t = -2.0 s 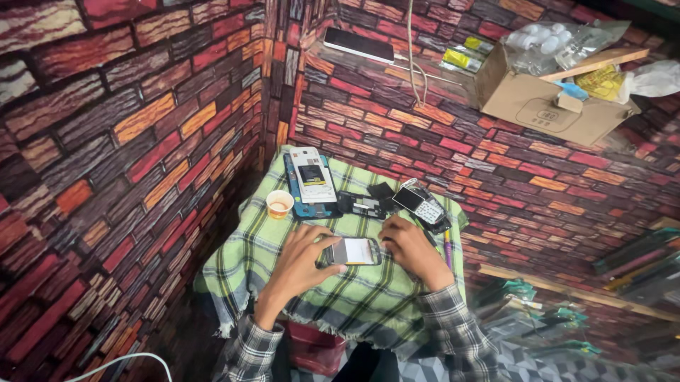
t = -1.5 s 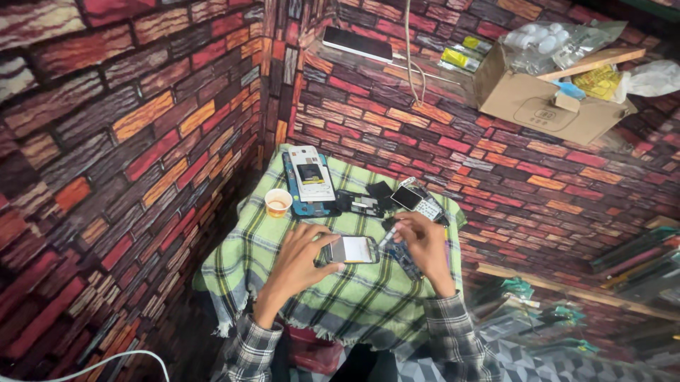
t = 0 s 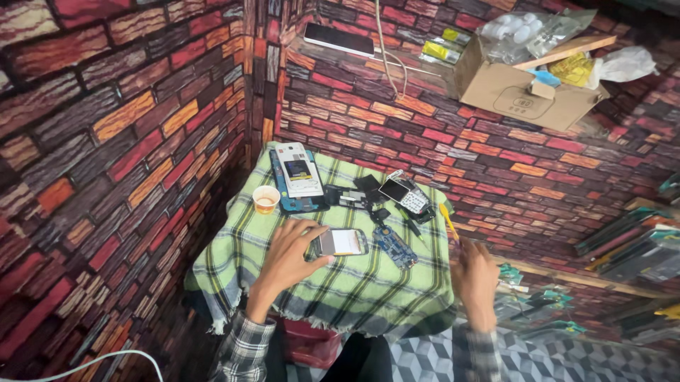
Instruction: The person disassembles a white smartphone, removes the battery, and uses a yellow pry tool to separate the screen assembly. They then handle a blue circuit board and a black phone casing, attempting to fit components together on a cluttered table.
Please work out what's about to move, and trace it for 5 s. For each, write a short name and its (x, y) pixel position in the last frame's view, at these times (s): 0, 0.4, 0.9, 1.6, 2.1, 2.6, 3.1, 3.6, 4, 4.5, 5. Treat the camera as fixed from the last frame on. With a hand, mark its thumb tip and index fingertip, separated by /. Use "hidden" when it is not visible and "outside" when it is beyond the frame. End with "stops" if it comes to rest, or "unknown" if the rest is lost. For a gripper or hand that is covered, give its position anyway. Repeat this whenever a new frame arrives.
yellow and purple toothbrush: (452, 227) (378, 259) (361, 248) (363, 263) (347, 248) (352, 241) (313, 240) (310, 250) (326, 259) (327, 262) (439, 232)
left hand: (331, 260)/(325, 228) (336, 259)/(324, 226) (338, 260)/(325, 229) (338, 261)/(325, 228) (331, 266)/(323, 228) (330, 262)/(308, 204) (332, 263)/(308, 202) (327, 264)/(310, 202) (326, 264)/(312, 200) (326, 266)/(319, 208) (328, 264)/(325, 216)
right hand: (458, 256)/(461, 238) (392, 291)/(384, 268) (378, 282)/(370, 256) (381, 301)/(376, 283) (365, 285)/(360, 265) (371, 279)/(367, 254) (343, 277)/(332, 255) (343, 279)/(337, 267) (372, 291)/(362, 277) (359, 300)/(352, 283) (453, 259)/(460, 251)

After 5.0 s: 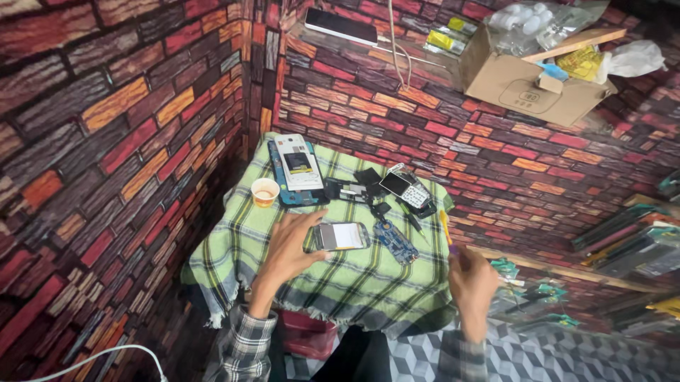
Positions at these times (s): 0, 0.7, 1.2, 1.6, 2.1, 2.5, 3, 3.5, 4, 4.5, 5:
yellow and purple toothbrush: (447, 233) (428, 247) (422, 250) stops
left hand: (327, 260)/(325, 211) (325, 258)/(325, 216) (325, 257)/(324, 216) (326, 257)/(324, 216) (326, 258)/(324, 217) (326, 259)/(325, 218) (327, 257)/(326, 217) (329, 259)/(327, 219) (350, 268)/(353, 222) (357, 270)/(359, 233) (357, 272)/(356, 232)
right hand: (452, 255)/(459, 247) (433, 238)/(443, 231) (425, 235)/(435, 230) (394, 226)/(390, 214) (388, 219)/(383, 208) (377, 222)/(376, 218) (372, 247)/(370, 241) (377, 259)/(363, 238) (373, 258)/(363, 238) (373, 253)/(368, 242) (378, 240)/(377, 237)

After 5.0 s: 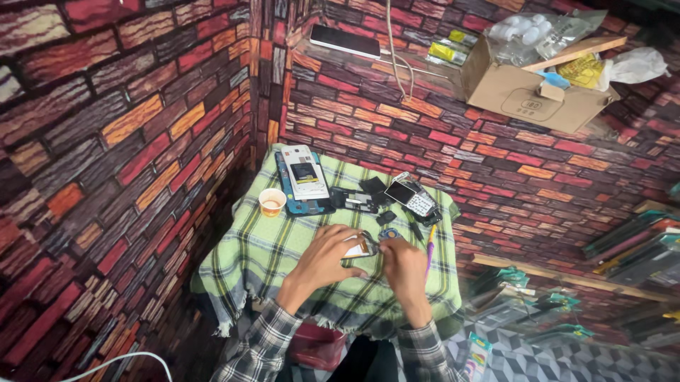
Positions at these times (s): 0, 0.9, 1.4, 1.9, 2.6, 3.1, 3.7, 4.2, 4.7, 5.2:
phone housing with white screen: (357, 246) (357, 246) (357, 250) (359, 247) (357, 246) (357, 244) (355, 247) (350, 246) (331, 247) (327, 248)
blue circuit board: (390, 236) (390, 236) (390, 236) (390, 236) (390, 236) (399, 244) (407, 251) (390, 247) (356, 244) (352, 247)
left hand: (363, 279)/(363, 239) (362, 275)/(365, 241) (365, 279)/(365, 238) (363, 277)/(364, 241) (363, 276)/(365, 233) (363, 275)/(365, 233) (354, 265)/(355, 241) (346, 267)/(341, 234) (334, 265)/(329, 226) (332, 265)/(327, 224)
right hand: (385, 247)/(384, 244) (364, 260)/(369, 250) (382, 267)/(372, 249) (376, 269)/(367, 247) (379, 261)/(369, 241) (397, 253)/(410, 230) (409, 251)/(414, 219) (395, 242)/(391, 218) (359, 249)/(356, 231) (352, 263)/(344, 236)

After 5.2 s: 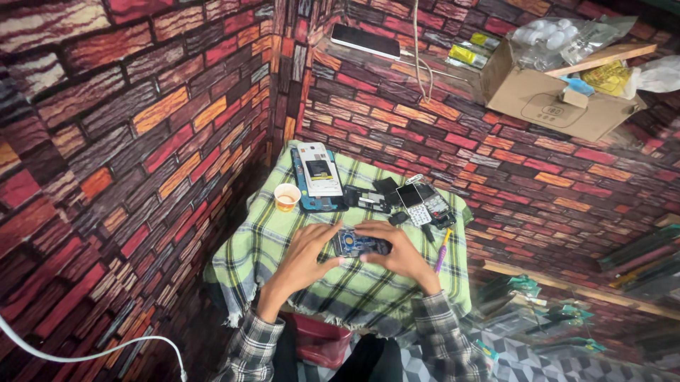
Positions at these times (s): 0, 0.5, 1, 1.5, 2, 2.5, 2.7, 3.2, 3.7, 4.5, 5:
left hand: (342, 262)/(339, 221) (341, 263)/(339, 222) (342, 263)/(340, 222) (342, 265)/(340, 232) (344, 262)/(342, 241) (345, 259)/(346, 240) (347, 264)/(348, 245) (344, 262)/(353, 248) (352, 263)/(354, 246) stops
right hand: (362, 261)/(355, 234) (370, 263)/(366, 233) (384, 266)/(370, 236) (375, 266)/(365, 240) (377, 261)/(366, 245) (375, 257)/(367, 246) (375, 255)/(367, 245) (374, 264)/(370, 247) (376, 259)/(370, 245) (383, 259)/(386, 240) (382, 260)/(385, 253)

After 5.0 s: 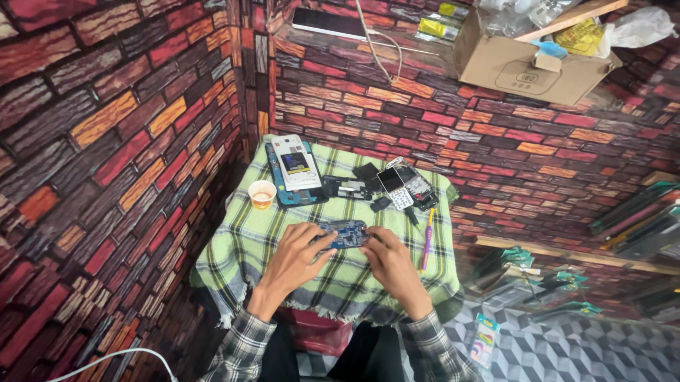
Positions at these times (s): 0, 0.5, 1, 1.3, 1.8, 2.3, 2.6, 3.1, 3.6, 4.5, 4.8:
left hand: (333, 253)/(334, 234) (326, 256)/(329, 241) (325, 243)/(326, 231) (325, 240)/(326, 234) (335, 237)/(336, 224) (332, 244)/(334, 230) (333, 241)/(332, 223) (334, 241)/(332, 230) (333, 241)/(335, 228) (333, 240)/(336, 214) (331, 240)/(334, 214)
right hand: (363, 249)/(365, 242) (363, 250)/(358, 238) (357, 246)/(358, 235) (352, 242)/(350, 227) (352, 245)/(350, 228) (353, 244)/(354, 222) (354, 242)/(354, 227) (354, 243)/(353, 226) (354, 242)/(353, 226) (357, 243)/(359, 225) (400, 229)/(403, 218)

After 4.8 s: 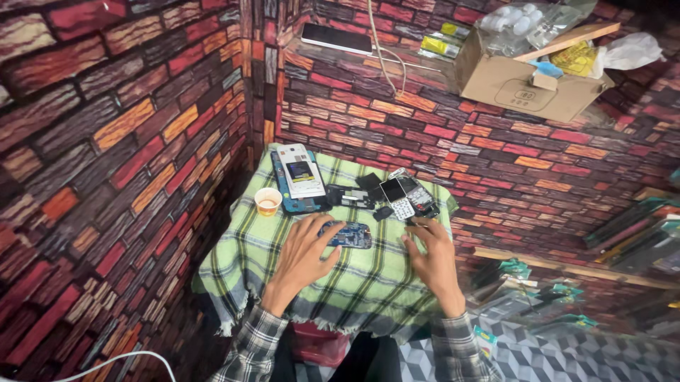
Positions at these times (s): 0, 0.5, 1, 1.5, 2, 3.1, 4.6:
left hand: (337, 248)/(341, 222) (341, 246)/(339, 220) (329, 236)/(334, 219) (334, 242)/(335, 219) (338, 247)/(337, 226) (343, 245)/(331, 214) (335, 234)/(330, 212)
right hand: (405, 238)/(408, 228) (404, 207)/(412, 199) (401, 210)/(408, 193) (377, 238)/(380, 222) (363, 248)/(369, 237) (361, 231)/(363, 224) (369, 188)/(366, 182)

